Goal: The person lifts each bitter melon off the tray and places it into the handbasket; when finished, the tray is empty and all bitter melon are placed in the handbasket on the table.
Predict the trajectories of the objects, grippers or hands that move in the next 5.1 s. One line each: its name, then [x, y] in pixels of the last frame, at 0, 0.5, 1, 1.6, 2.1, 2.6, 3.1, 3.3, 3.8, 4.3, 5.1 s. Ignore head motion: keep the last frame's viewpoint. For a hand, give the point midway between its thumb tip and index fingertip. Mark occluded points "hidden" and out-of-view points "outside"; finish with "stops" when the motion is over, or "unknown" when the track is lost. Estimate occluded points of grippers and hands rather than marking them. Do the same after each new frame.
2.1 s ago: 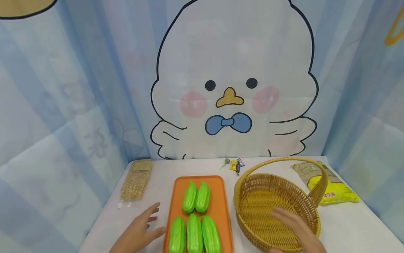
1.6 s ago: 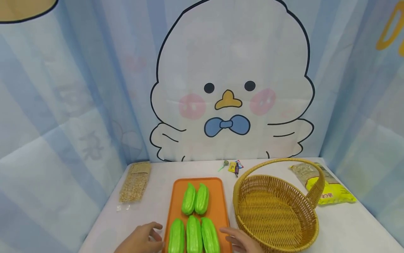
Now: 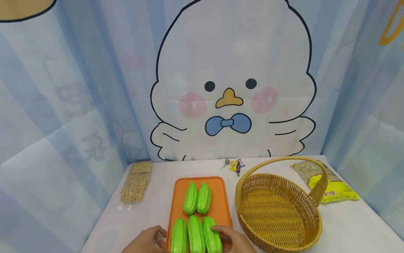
green bitter melon: [212, 236] [212, 236] [212, 235] [217, 232] [234, 229] [263, 220] [263, 205] [261, 204] [258, 205] [255, 206] [254, 208]
right hand: [212, 238] [213, 237] [214, 237] [219, 234] [242, 236] [268, 225] [266, 209] [263, 208] [260, 208] [256, 210] [256, 212]

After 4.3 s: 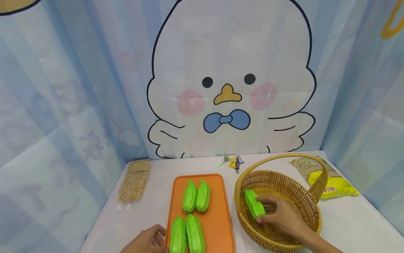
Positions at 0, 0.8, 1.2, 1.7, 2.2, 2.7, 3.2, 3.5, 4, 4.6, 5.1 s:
right hand: [256, 208] [256, 209] [256, 211] [256, 212] [256, 211] [257, 199] [231, 219] [215, 229] [199, 233] [195, 237] [195, 237]

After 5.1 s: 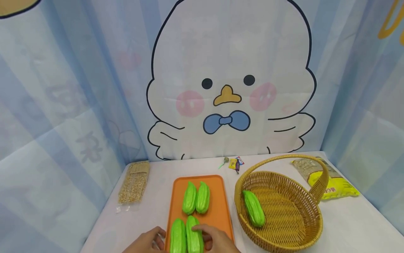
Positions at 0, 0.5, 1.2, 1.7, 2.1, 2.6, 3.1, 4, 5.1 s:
green bitter melon: [194, 235] [195, 235] [201, 233] [216, 230] [237, 229] [260, 221] [269, 202] [270, 203] [265, 206]
right hand: [195, 239] [196, 238] [203, 235] [219, 233] [241, 231] [263, 222] [272, 205] [270, 205] [266, 208]

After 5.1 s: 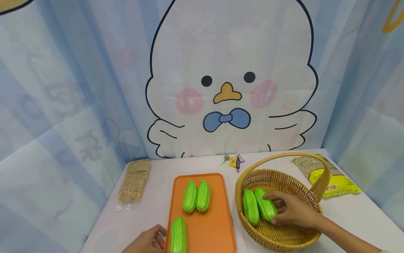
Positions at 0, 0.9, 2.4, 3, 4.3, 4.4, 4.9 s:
right hand: [267, 207] [266, 208] [265, 198] [230, 233] [181, 237] [181, 238] [178, 239]

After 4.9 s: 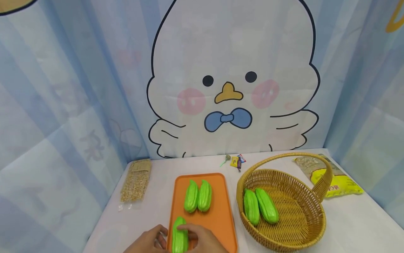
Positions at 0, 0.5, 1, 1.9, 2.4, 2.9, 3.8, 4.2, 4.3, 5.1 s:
green bitter melon: [180, 236] [180, 236] [181, 236] [184, 235] [198, 228] [221, 222] [261, 224] [273, 208] [276, 206] [281, 198]
right hand: [180, 239] [178, 241] [179, 240] [184, 237] [200, 231] [223, 225] [265, 226] [277, 212] [278, 209] [281, 201]

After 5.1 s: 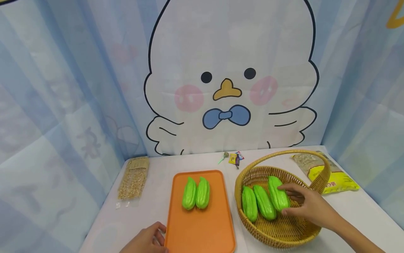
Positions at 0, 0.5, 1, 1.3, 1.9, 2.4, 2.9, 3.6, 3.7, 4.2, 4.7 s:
right hand: [280, 198] [278, 199] [279, 199] [279, 200] [278, 202] [278, 202] [278, 201] [278, 199] [278, 199] [257, 211] [214, 209]

